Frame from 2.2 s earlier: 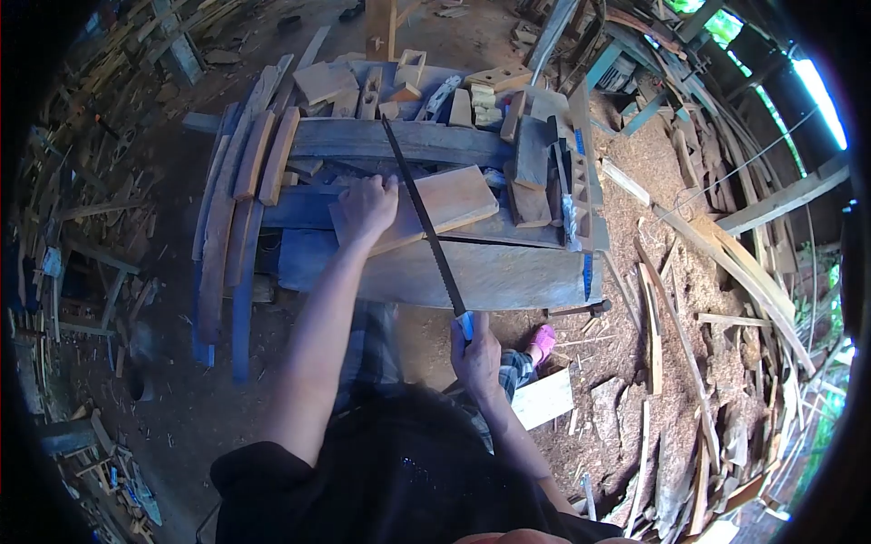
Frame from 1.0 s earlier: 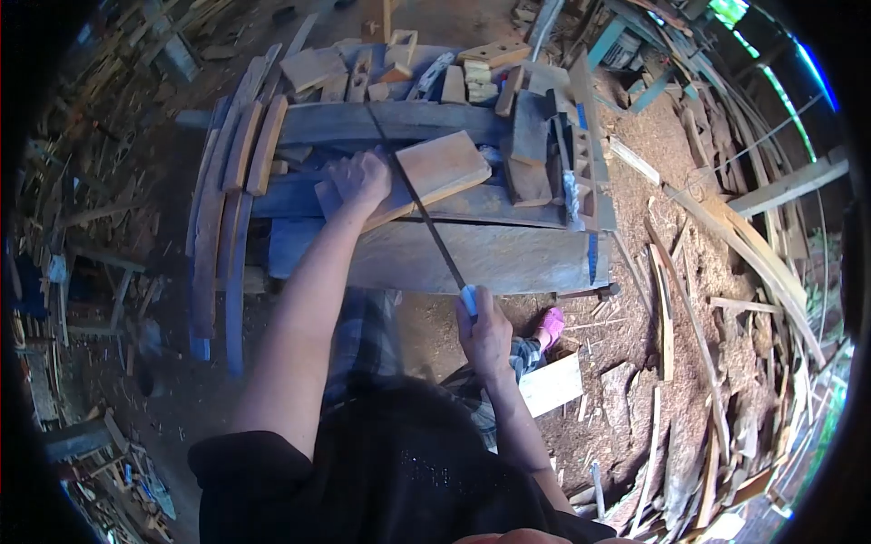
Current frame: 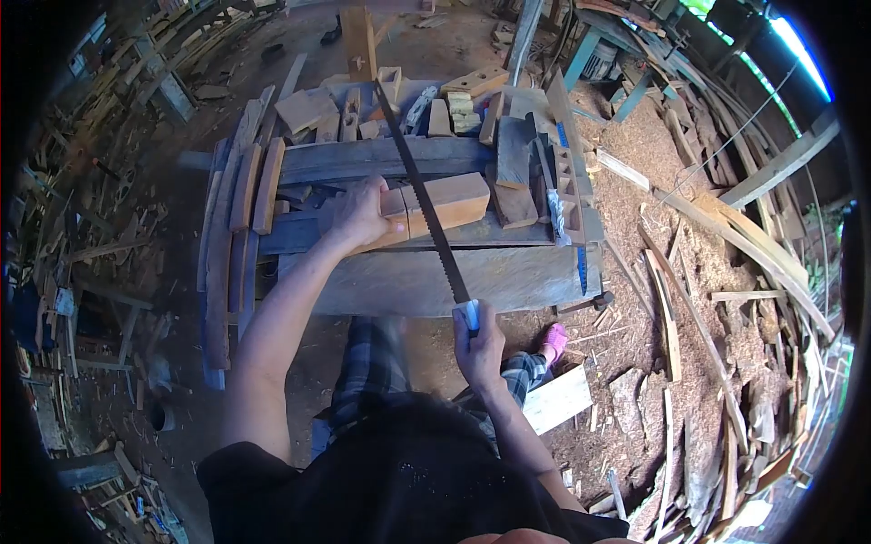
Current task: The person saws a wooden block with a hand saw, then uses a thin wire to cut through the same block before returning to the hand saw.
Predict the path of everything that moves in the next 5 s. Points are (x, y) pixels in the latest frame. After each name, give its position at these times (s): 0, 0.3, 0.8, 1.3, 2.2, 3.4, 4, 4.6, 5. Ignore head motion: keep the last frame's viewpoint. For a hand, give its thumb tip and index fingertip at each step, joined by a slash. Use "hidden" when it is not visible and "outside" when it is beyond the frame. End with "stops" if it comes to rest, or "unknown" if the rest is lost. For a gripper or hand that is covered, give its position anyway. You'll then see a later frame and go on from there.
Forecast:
rectangular wooden block: (412, 212) (408, 213) (408, 218) (408, 216) (410, 208) (411, 194) (416, 211) stops
hand saw with dark blade and blue-collared handle: (431, 218) (425, 226) (424, 236) (425, 240) (426, 230) (442, 244) (443, 265) (430, 228) (423, 224)
left hand: (399, 228)/(383, 193) (401, 231)/(388, 198) (390, 188)/(381, 213) (396, 191)/(384, 212) (395, 184)/(384, 203) (393, 168)/(379, 186) (402, 183)/(386, 199) (400, 180)/(380, 196) (396, 183)/(380, 191)
right hand: (460, 315)/(474, 304) (452, 322)/(466, 313) (451, 324)/(466, 314) (450, 327)/(467, 319) (442, 299)/(460, 292) (453, 305)/(472, 301) (459, 332)/(473, 330) (439, 280)/(453, 274) (430, 278)/(447, 273)

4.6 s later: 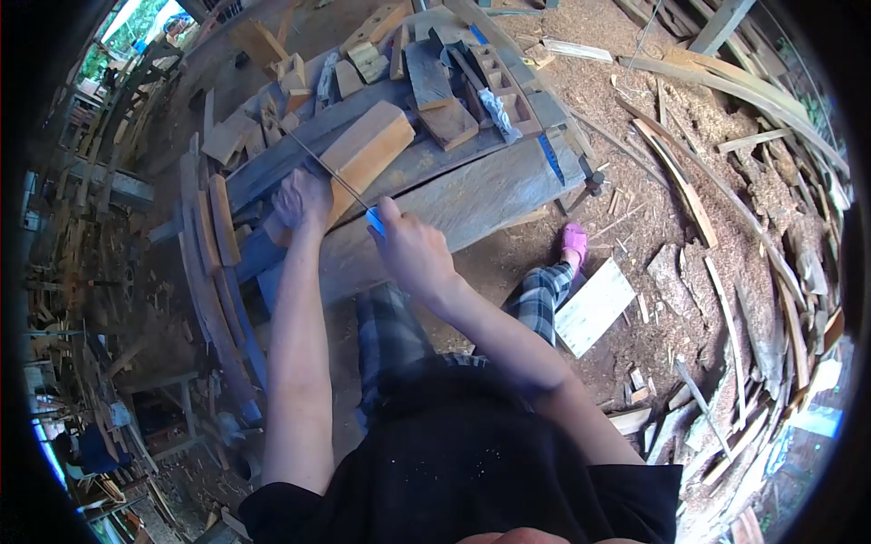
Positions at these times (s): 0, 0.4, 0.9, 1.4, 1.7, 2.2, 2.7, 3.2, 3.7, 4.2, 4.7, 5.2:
rectangular wooden block: (342, 173) (339, 174) (339, 176) (340, 177) (339, 179) (341, 193) (338, 187) (335, 183) (343, 186) (342, 188) (341, 187) (336, 182)
hand saw with dark blade and blue-collared handle: (348, 188) (341, 187) (351, 202) (345, 196) (336, 186) (332, 188) (313, 174) (307, 159) (315, 168) (335, 187) (366, 195) (373, 185)
left hand: (309, 157)/(306, 179) (309, 161)/(305, 175) (308, 159)/(307, 177) (310, 159)/(310, 175) (312, 163)/(312, 177) (313, 170)/(321, 190) (306, 164)/(312, 180) (305, 159)/(309, 172) (316, 176)/(312, 180) (311, 188)/(305, 194) (310, 189)/(309, 197) (303, 186)/(306, 197)
right hand: (380, 234)/(394, 222) (371, 236)/(387, 224) (373, 240)/(391, 228) (383, 252)/(398, 242) (375, 242)/(391, 232) (379, 252)/(396, 245) (359, 231)/(376, 219) (352, 214)/(367, 202) (352, 213)/(364, 198) (365, 214)/(373, 200) (426, 227)/(436, 213) (451, 214)/(458, 194)

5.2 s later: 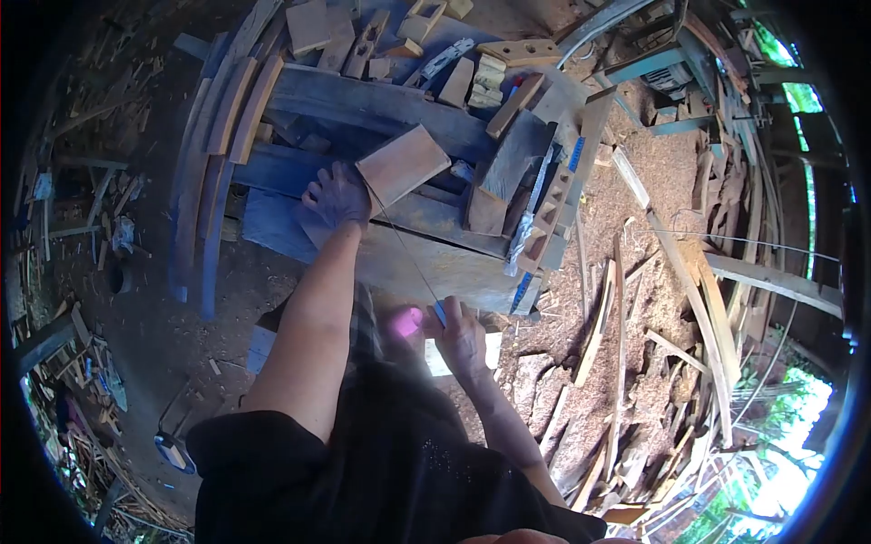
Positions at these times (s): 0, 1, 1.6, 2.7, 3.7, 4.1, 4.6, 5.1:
hand saw with dark blade and blue-collared handle: (401, 242) (421, 273) (406, 248) (400, 244) (411, 258) (403, 244) (416, 264) (424, 275)
right hand: (432, 315)/(446, 308) (452, 346)/(466, 345) (436, 315)/(450, 308) (433, 312)/(447, 313) (450, 335)/(466, 336) (436, 313)/(450, 312) (453, 341)/(466, 339) (462, 353)/(474, 345)

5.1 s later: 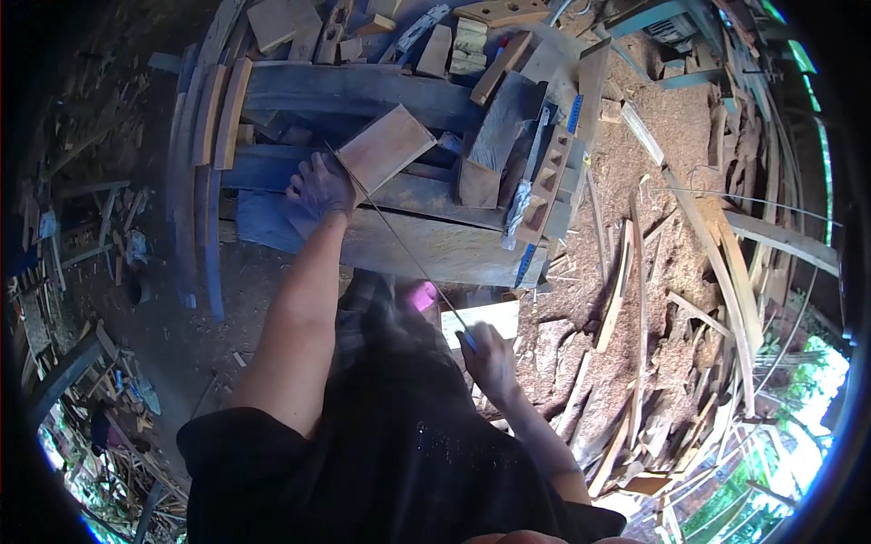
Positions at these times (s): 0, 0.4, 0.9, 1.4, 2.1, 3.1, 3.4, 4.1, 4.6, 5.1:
hand saw with dark blade and blue-collared handle: (414, 258) (400, 246) (407, 250) (403, 246) (407, 230) (399, 215) (418, 234) (381, 199) (389, 206) (402, 222)
right hand: (459, 336)/(471, 327) (442, 316)/(455, 312) (449, 322)/(463, 318) (447, 323)/(459, 316) (459, 304)/(469, 286) (445, 273)/(454, 259) (468, 296)/(476, 281) (427, 255)/(437, 247) (435, 266)/(446, 255) (455, 293)/(462, 275)

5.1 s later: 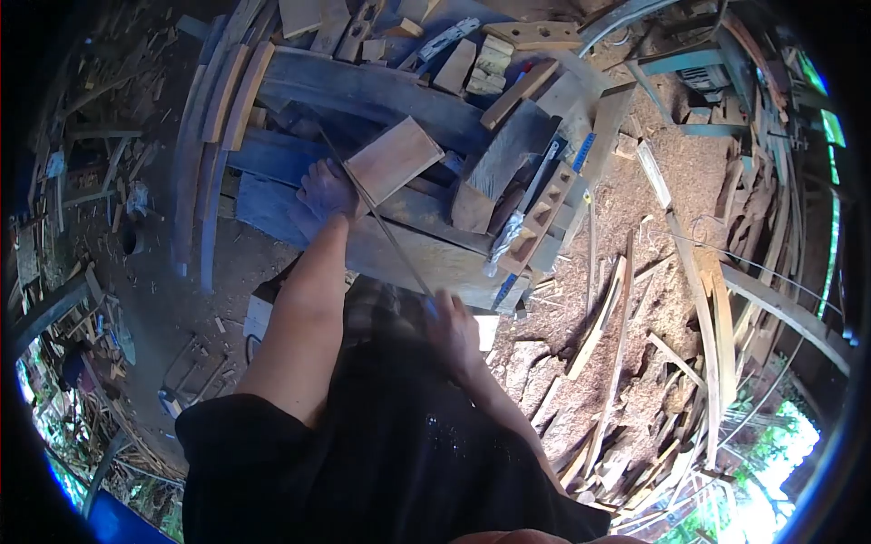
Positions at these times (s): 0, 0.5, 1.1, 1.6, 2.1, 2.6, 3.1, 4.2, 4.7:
rectangular wooden block: (365, 178) (364, 180) (364, 181) (364, 175) (374, 181) (374, 179) (370, 165) stops
hand saw with dark blade and blue-collared handle: (389, 237) (369, 209) (380, 213) (386, 207) (409, 230) (423, 241) (413, 215) stops
left hand: (331, 161)/(328, 166) (331, 163)/(329, 168) (332, 160)/(331, 165) (335, 160)/(333, 163) (340, 165)/(339, 171) (341, 162)/(340, 166) (335, 149)/(332, 156) stops
right hand: (428, 312)/(437, 297) (398, 266)/(412, 258) (409, 262)/(425, 253) (414, 254)/(429, 239) (447, 290)/(461, 283) (461, 295)/(472, 286) (459, 280)/(469, 266) (457, 293)/(473, 282) (451, 289)/(467, 275)

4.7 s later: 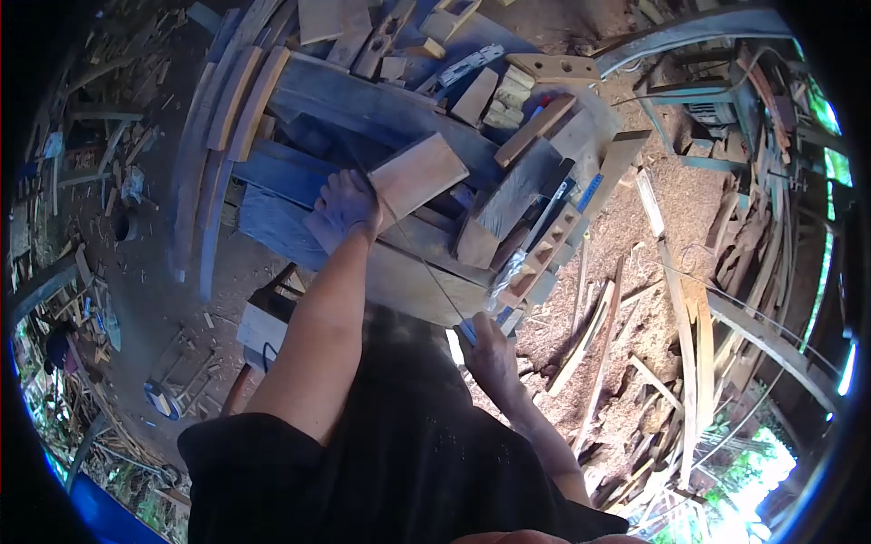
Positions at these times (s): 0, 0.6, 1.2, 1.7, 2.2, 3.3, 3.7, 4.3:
rectangular wooden block: (385, 190) (387, 189) (383, 191) (383, 214) (389, 210) (384, 217) (380, 215) (377, 213)
hand saw with dark blade and blue-collared handle: (422, 261) (437, 272) (438, 294) (519, 213) (524, 168) stops
thin-bladed hacksaw with white wrapped handle: (531, 243) (531, 243) (531, 243) (531, 243) (531, 243) (552, 271) (376, 226) (367, 214)
left hand: (354, 172)/(351, 178) (358, 169)/(351, 174) (351, 176)/(346, 179) (361, 196)/(348, 192) (362, 196)/(349, 192) (356, 197)/(351, 195) stops
right hand: (456, 329)/(471, 317) (466, 334)/(481, 324) (474, 358)/(490, 349) (515, 284)/(519, 288) (517, 213)/(514, 224) (526, 290)/(535, 291) (400, 271)/(408, 261) (397, 258)/(403, 254)

